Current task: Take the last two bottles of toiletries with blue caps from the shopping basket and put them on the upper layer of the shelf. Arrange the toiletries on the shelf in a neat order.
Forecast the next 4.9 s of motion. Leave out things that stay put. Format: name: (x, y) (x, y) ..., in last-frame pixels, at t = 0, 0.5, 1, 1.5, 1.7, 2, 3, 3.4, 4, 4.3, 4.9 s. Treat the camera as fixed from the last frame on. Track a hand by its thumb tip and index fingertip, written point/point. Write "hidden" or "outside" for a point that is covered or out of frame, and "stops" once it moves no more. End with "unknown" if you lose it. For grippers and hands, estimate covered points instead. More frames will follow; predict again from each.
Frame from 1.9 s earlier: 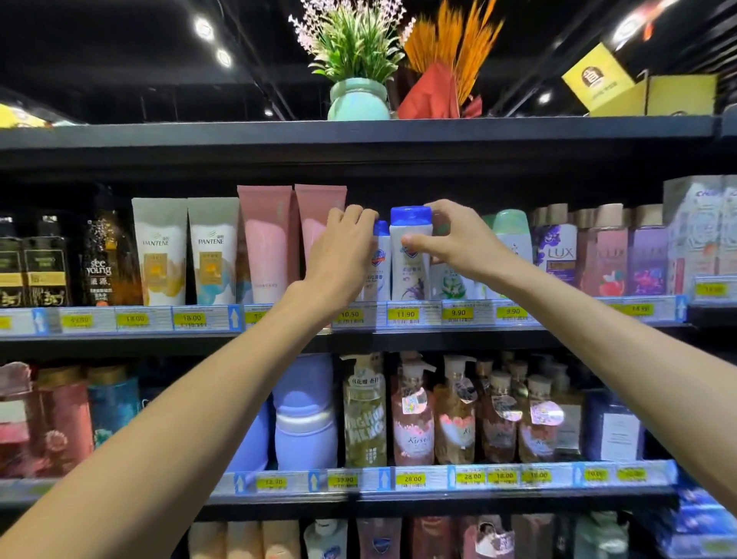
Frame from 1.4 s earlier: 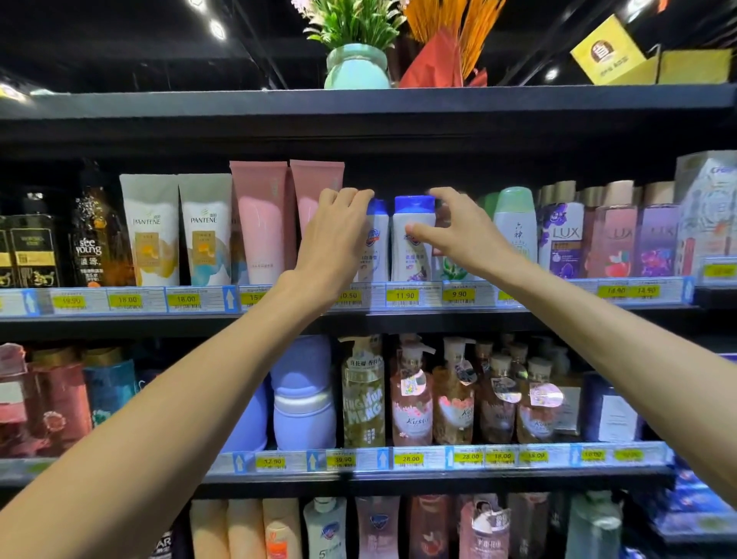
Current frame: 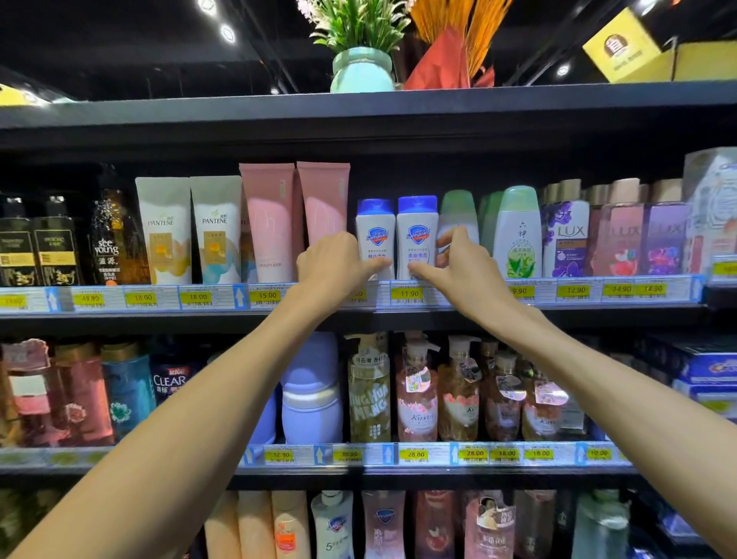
green-capped white bottle with teal leaf label: (457, 221) (457, 221) (457, 221) (457, 221) (457, 221) (488, 221) (499, 231) (492, 233) (479, 233) (476, 234) (472, 235)
left hand: (387, 256)/(352, 267) (381, 259)/(353, 276) (382, 259)/(353, 276) (401, 239)/(373, 224) (451, 239)/(423, 216) (482, 233)/(444, 191) (465, 214)/(449, 228) (472, 220)/(453, 241) (468, 218)/(451, 232) (467, 215)/(450, 233) (461, 215)/(450, 238)
right hand: (409, 265)/(439, 249) (409, 265)/(435, 252) (409, 264)/(436, 255) (442, 245)/(463, 223) (482, 243)/(510, 218) (502, 252)/(540, 218) (504, 256)/(534, 237) (504, 257)/(534, 240) (498, 257)/(529, 243) stops

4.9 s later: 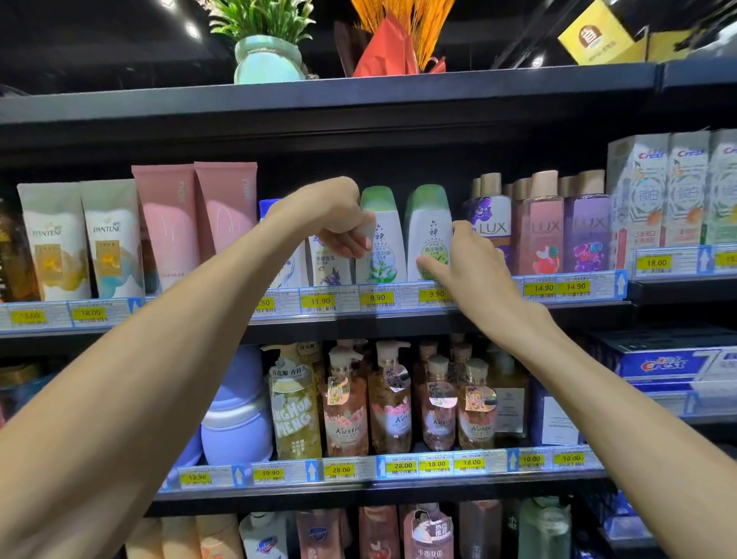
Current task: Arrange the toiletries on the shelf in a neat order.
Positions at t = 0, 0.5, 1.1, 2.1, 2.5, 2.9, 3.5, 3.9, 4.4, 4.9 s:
left hand: (374, 214)/(364, 239) (371, 210)/(363, 226) (466, 208)/(458, 185) (504, 233)/(486, 251) (504, 231)/(485, 248) (504, 237)/(480, 239) (474, 295)/(460, 272) (451, 395)/(430, 376) (452, 402)/(436, 418) (447, 405)/(429, 410)
right hand: (419, 258)/(447, 243) (423, 258)/(448, 244) (489, 237)/(510, 205) (525, 250)/(562, 227) (522, 250)/(558, 228) (529, 253)/(561, 222) (514, 286)/(533, 247) (482, 390)/(503, 354) (469, 420)/(500, 398) (467, 417)/(495, 411)

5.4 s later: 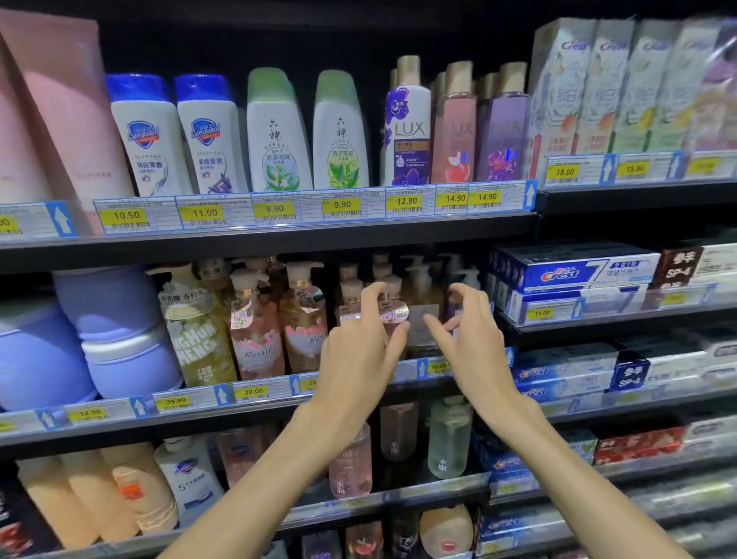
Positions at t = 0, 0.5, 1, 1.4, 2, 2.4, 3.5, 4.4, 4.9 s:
square amber pump bottle: (423, 313) (426, 290) (429, 300) (430, 303) (428, 303) (435, 312) (435, 323) (428, 317) (427, 315)
square dark blue pump bottle: (463, 302) (470, 313) (474, 313) (478, 312) (475, 312) (472, 310) (465, 313) stops
left hand: (403, 319)/(380, 283) (441, 311)/(430, 318) (425, 324)/(421, 328) (426, 331)/(423, 332) (424, 334)/(422, 334) (419, 341)/(418, 324) (426, 321)/(413, 328) (428, 318)/(411, 320) (430, 319)/(410, 318)
right hand: (428, 315)/(452, 285) (454, 315)/(488, 289) (456, 315)/(481, 296) (455, 318)/(483, 295) (455, 318)/(484, 294) (454, 317)/(478, 297) (468, 329)/(472, 301) (458, 326)/(472, 297) (458, 317)/(470, 298)

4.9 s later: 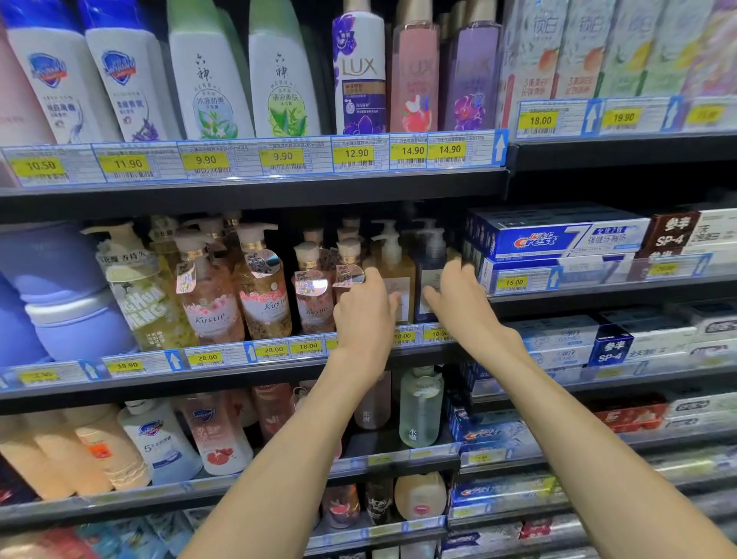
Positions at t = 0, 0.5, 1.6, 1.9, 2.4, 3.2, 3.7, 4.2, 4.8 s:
left hand: (395, 287)/(375, 286) (402, 292)/(372, 278) (359, 433)/(349, 404) (379, 433)/(360, 401) (384, 409)/(373, 422) (385, 414)/(378, 429) (388, 410)/(361, 421) (336, 453)/(326, 441) (284, 424)/(261, 431)
right hand: (428, 286)/(443, 266) (422, 288)/(444, 266) (383, 410)/(400, 367) (405, 426)/(434, 390) (413, 420)/(441, 391) (410, 413)/(436, 397) (414, 414)/(436, 394) (391, 425)/(419, 396) (301, 448)/(338, 405)

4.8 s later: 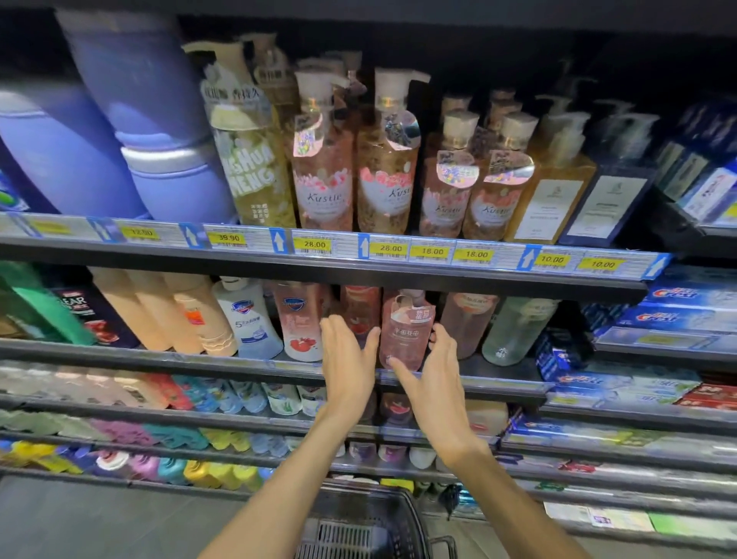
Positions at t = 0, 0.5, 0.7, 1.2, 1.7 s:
left hand: (373, 329)/(346, 330) (367, 332)/(363, 350) (367, 332)/(361, 346) (375, 334)/(351, 334) (375, 335)/(346, 332)
right hand: (393, 356)/(435, 321) (393, 351)/(429, 327) (397, 349)/(425, 330) (399, 337)/(422, 341) (399, 336)/(421, 341)

